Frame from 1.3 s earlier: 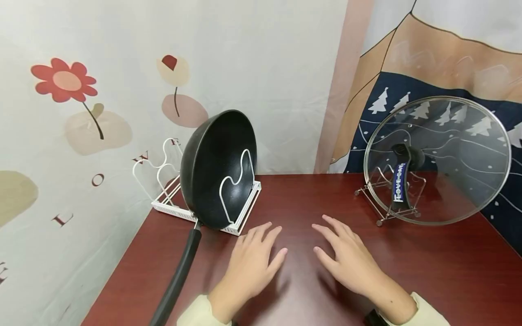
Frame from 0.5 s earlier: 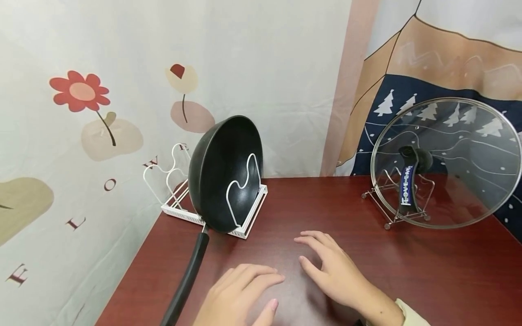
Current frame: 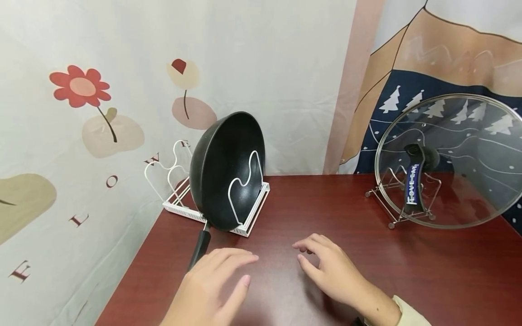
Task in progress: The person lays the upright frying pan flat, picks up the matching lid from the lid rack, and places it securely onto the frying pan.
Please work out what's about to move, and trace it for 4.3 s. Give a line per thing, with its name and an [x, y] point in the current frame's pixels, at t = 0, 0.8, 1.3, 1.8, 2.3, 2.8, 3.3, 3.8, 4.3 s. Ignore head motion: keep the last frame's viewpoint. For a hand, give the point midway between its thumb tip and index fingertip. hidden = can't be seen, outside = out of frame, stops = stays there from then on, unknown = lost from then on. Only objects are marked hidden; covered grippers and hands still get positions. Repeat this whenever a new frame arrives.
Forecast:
left hand: [247, 267] [223, 255] [217, 247] [213, 244] [208, 244] [202, 240] [198, 239] [199, 241] [195, 239]
right hand: [289, 253] [290, 254] [287, 260] [286, 263] [285, 266] stops

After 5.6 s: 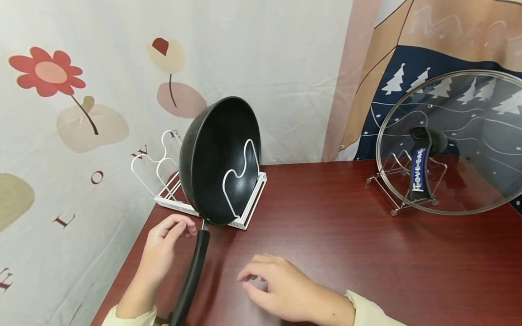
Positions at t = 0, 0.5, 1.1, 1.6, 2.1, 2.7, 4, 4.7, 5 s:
left hand: [181, 224] [197, 228] [208, 236] [212, 237] [214, 236] [224, 235] [220, 237] stops
right hand: [233, 286] [213, 280] [196, 284] [182, 289] stops

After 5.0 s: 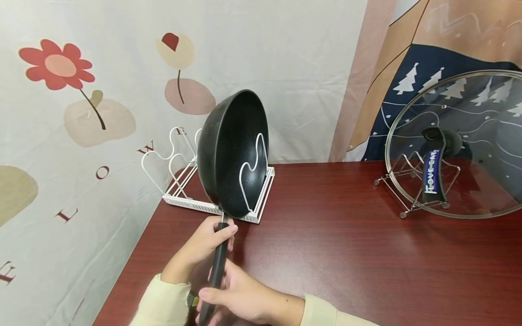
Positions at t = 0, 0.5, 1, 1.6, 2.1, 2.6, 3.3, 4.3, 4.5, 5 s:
black frying pan: [232, 157] [232, 157] [232, 157] [232, 157] [232, 157] [232, 156] [230, 155] [225, 148] [225, 147] [221, 142]

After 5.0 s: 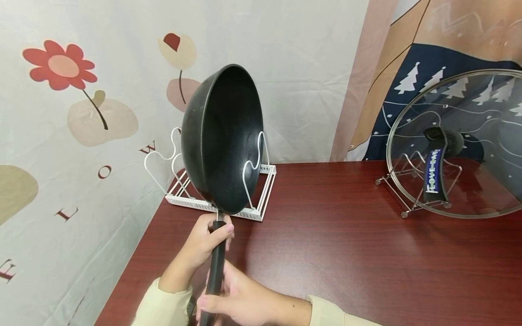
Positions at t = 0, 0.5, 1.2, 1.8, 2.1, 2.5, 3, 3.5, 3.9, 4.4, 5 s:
black frying pan: [222, 142] [221, 140] [224, 139] [221, 138] [219, 137] [217, 135] [216, 132] [210, 129] [210, 125] [203, 122] [194, 117]
right hand: [191, 289] [191, 292] [191, 296] [190, 298] [191, 301] [189, 304] [189, 305] [190, 307] [189, 310] [191, 313] [191, 314]

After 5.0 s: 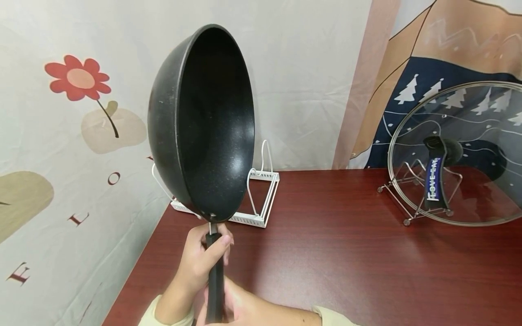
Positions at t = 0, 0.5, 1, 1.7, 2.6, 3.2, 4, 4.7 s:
black frying pan: [202, 126] [197, 123] [193, 121] [196, 124] [203, 114] [203, 116] [213, 117] [206, 120]
left hand: [222, 243] [221, 244] [220, 244] [224, 250] [237, 235] [245, 226] stops
right hand: [197, 316] [198, 318] [200, 318] [202, 314] [207, 308] [215, 277] [219, 275] [295, 183]

